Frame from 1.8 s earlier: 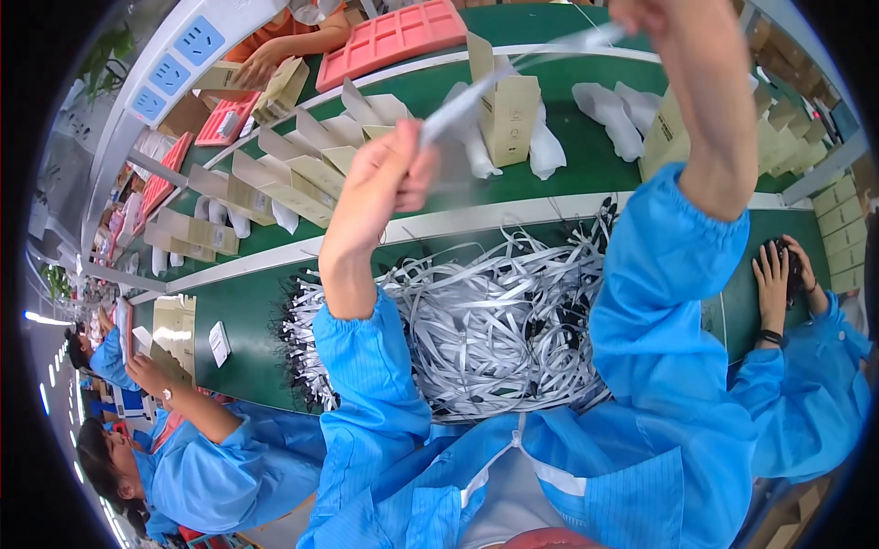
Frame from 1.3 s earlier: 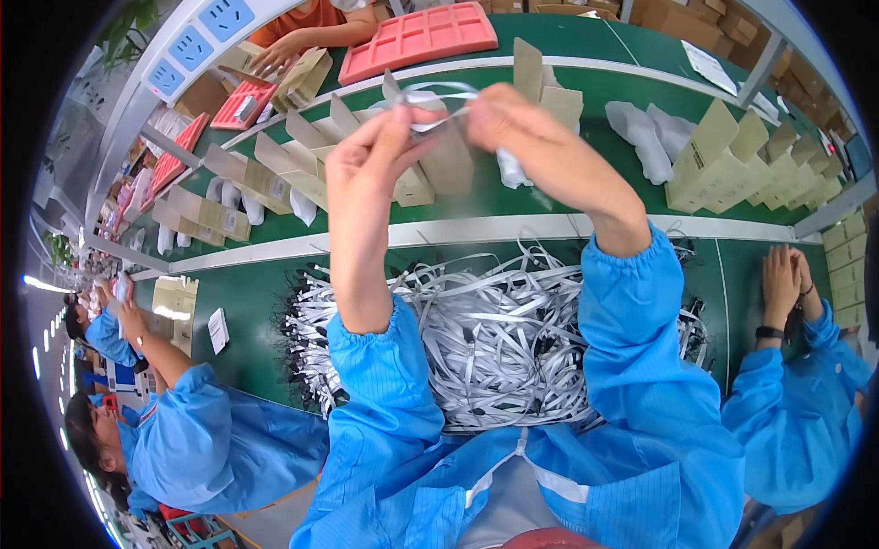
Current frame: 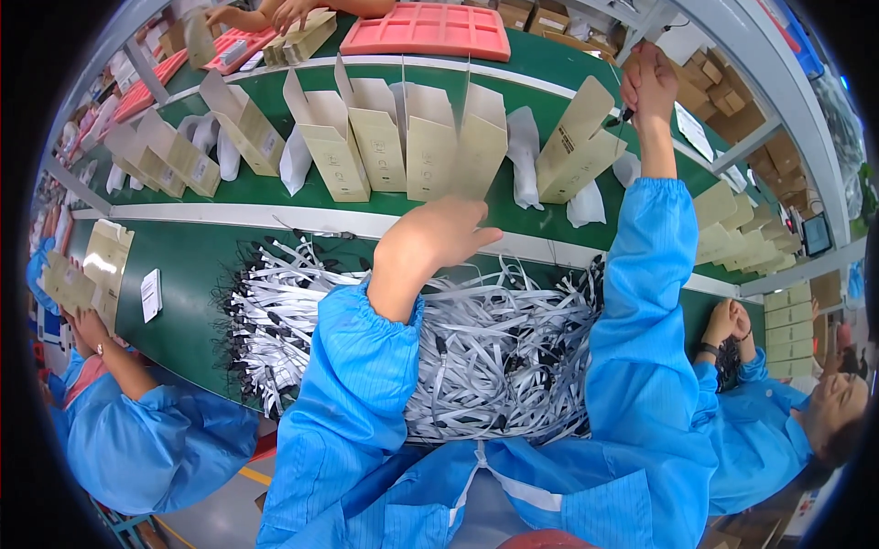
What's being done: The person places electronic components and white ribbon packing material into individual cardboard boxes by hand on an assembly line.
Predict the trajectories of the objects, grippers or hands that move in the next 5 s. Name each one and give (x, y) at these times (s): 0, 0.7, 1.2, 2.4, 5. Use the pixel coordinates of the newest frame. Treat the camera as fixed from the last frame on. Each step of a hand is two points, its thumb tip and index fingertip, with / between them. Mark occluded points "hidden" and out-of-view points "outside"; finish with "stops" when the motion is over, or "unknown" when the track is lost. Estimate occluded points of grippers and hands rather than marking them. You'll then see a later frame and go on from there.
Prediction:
white ribbon lanyard with black clip: (625, 115) (645, 91) hidden hidden hidden
left hand: (498, 235)/(477, 219) (494, 233)/(473, 218) (492, 231)/(471, 216) (559, 256)/(552, 258) (555, 262)/(544, 262)
right hand: (648, 45)/(633, 57) (662, 65)/(645, 77) (654, 92)/(628, 102) (794, 374)/(785, 369) (736, 322)/(734, 303)

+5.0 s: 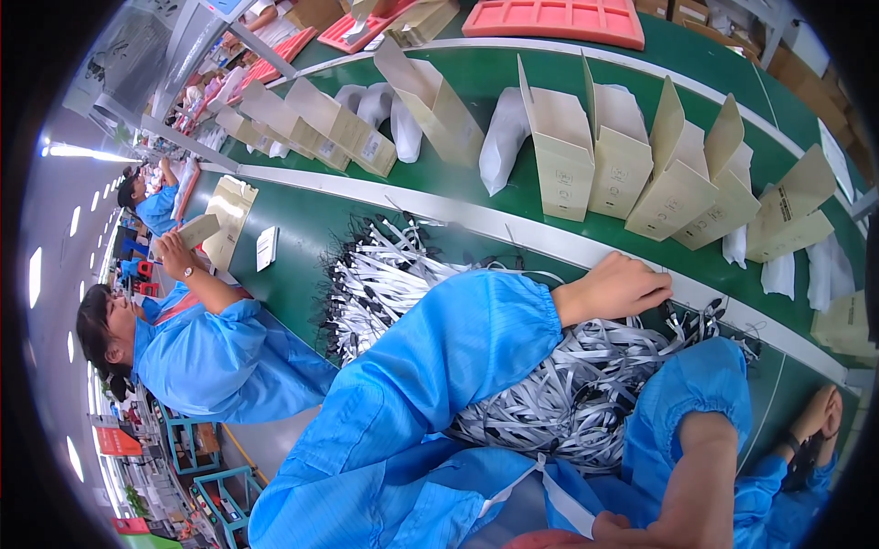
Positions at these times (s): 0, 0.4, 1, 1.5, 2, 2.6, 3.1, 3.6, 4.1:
white ribbon lanyard with black clip: hidden hidden hidden (595, 261) (547, 259) (456, 198) (516, 94) (591, 245) (485, 170)
left hand: (665, 294)/(654, 292) (663, 294)/(653, 291) (621, 306)/(629, 293) (595, 285)/(609, 262) (524, 267)/(523, 250) (345, 62)/(316, 26) (489, 172)/(484, 174) (533, 263)/(535, 245) (478, 126)/(484, 84)
right hand: (831, 408)/(836, 384) (827, 441)/(847, 421) (624, 527)/(617, 504) (579, 269)/(575, 235) (546, 278)/(552, 242) (519, 308)/(517, 315) outside/(613, 43) (829, 171)/(770, 268) (487, 130)/(490, 126)

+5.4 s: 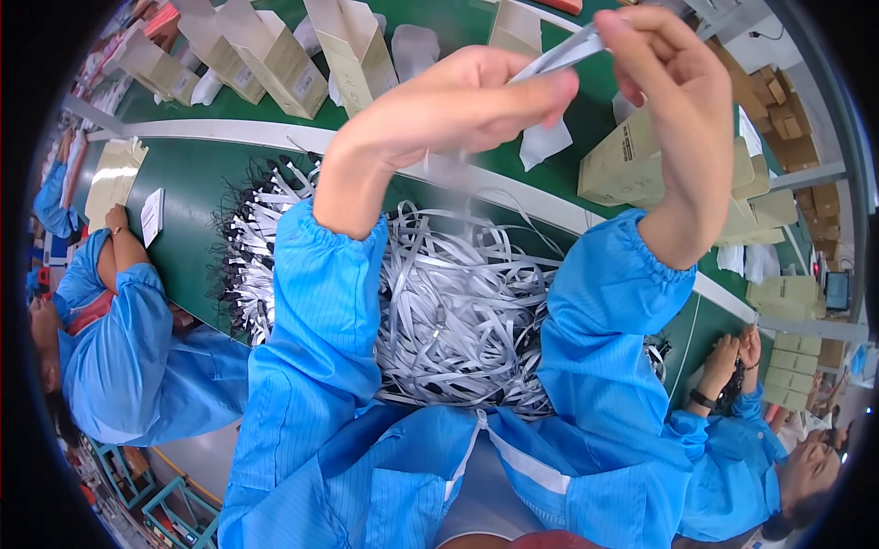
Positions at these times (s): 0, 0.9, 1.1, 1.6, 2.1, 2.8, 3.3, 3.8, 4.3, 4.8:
white ribbon lanyard with black clip: (560, 56) (489, 80) (543, 75) (597, 31) hidden hidden hidden hidden hidden hidden
white ribbon lanyard with black clip: hidden hidden hidden (524, 212) (558, 163) (529, 26) (553, 39) (543, 62) (607, 31) (547, 42)
left hand: (548, 50)/(551, 112) outside/(564, 46) outside/(534, 58) (508, 191)/(514, 174) (535, 137)/(543, 131) (402, 44)/(417, 25) (560, 53)/(550, 32) (514, 38)/outside (559, 56)/(527, 20) (524, 100)/(465, 2)
right hand: (611, 33)/(599, 23) (554, 84)/(540, 66) (604, 31)/(590, 10) (645, 21)/(637, 13) (640, 30)/(618, 24) outside outside (491, 144)/(551, 173) outside outside

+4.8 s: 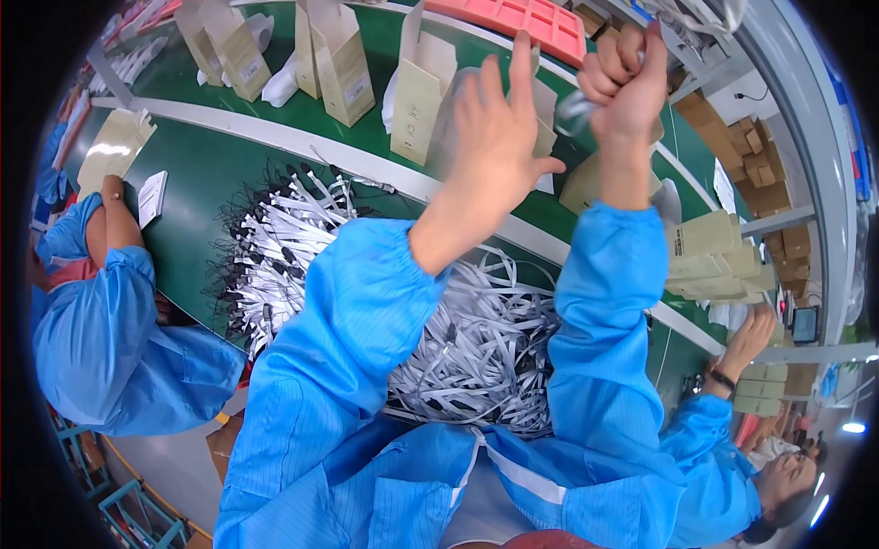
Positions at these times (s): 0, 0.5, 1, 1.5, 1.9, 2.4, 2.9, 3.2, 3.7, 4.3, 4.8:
white ribbon lanyard with black clip: (580, 107) (577, 102) (630, 63) (640, 74) (634, 90) (617, 143) hidden hidden hidden hidden hidden
white ribbon lanyard with black clip: hidden hidden hidden hidden hidden hidden hidden hidden (598, 259) (543, 131) (627, 122)
left hand: (547, 151)/(520, 59) (564, 162)/(529, 52) (562, 158)/(518, 50) (567, 164)/(526, 54) (583, 180)/(545, 69) (595, 204)/(576, 93) (604, 203)/(568, 93) (529, 251)/(536, 224) (582, 235)/(597, 236) (403, 104)/(380, 2) (611, 160)/(611, 163)
right hand: (658, 25)/(637, 66) (600, 45)/(639, 93) (658, 27)/(686, 79) (672, 39)/(698, 88) (645, 62)/(671, 111) (684, 85)/(656, 113) (637, 142)/(653, 124) (602, 172)/(623, 132) (685, 192)/(716, 129) (619, 188)/(591, 204) (709, 153)/(696, 139)

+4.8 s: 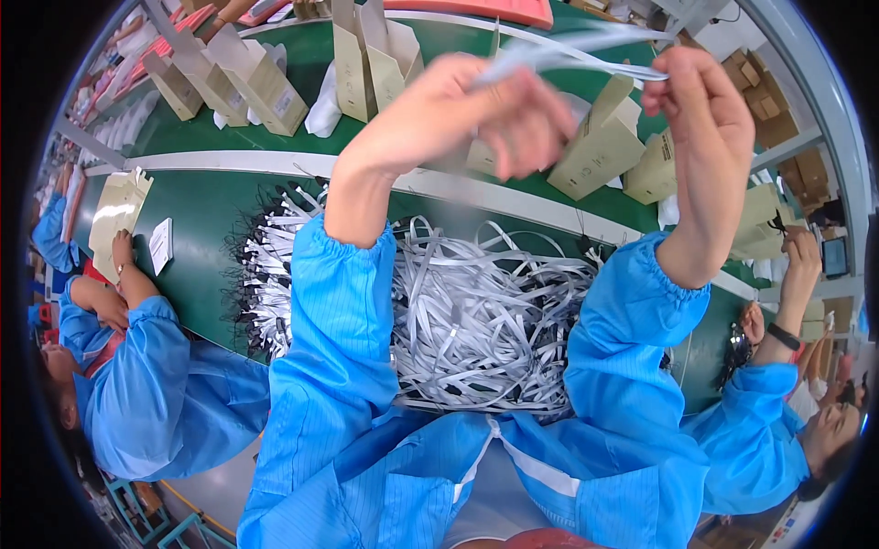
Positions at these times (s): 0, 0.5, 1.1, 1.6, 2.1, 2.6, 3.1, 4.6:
white ribbon lanyard with black clip: (570, 55) (495, 76) (600, 78) (566, 87) hidden hidden hidden hidden
white ribbon lanyard with black clip: hidden hidden hidden hidden hidden (557, 137) (558, 143) (562, 92)
left hand: (558, 100)/(572, 105) outside/(548, 30) (520, 86)/(487, 95) (507, 210)/(516, 201) (493, 211)/(504, 201) (523, 115)/(539, 106) (442, 128)/(416, 4) (518, 119)/(510, 100)
right hand: (675, 66)/(657, 54) (517, 108)/(528, 1) (647, 71)/(640, 56) (580, 91)/(573, 68) (621, 100)/(613, 74) (516, 126)/(494, 91) (547, 117)/(535, 124) (606, 59)/(598, 40)

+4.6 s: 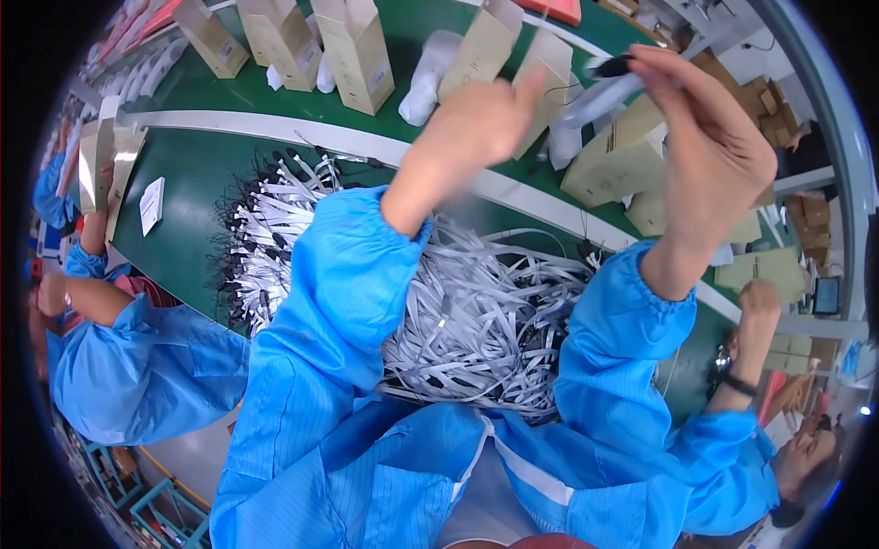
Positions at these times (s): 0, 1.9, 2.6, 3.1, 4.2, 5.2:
white ribbon lanyard with black clip: hidden (560, 117) (517, 73) (539, 119) hidden hidden
left hand: (540, 110)/(533, 89) (581, 168)/outside outside/(558, 17) (529, 16)/(565, 67) (593, 143)/(593, 59) (522, 206)/(531, 202)
right hand: (655, 68)/(651, 47) (601, 109)/(595, 107) (561, 126)/(550, 113) (575, 121)/(562, 100) (623, 85)/(621, 74) (674, 124)/(695, 85)

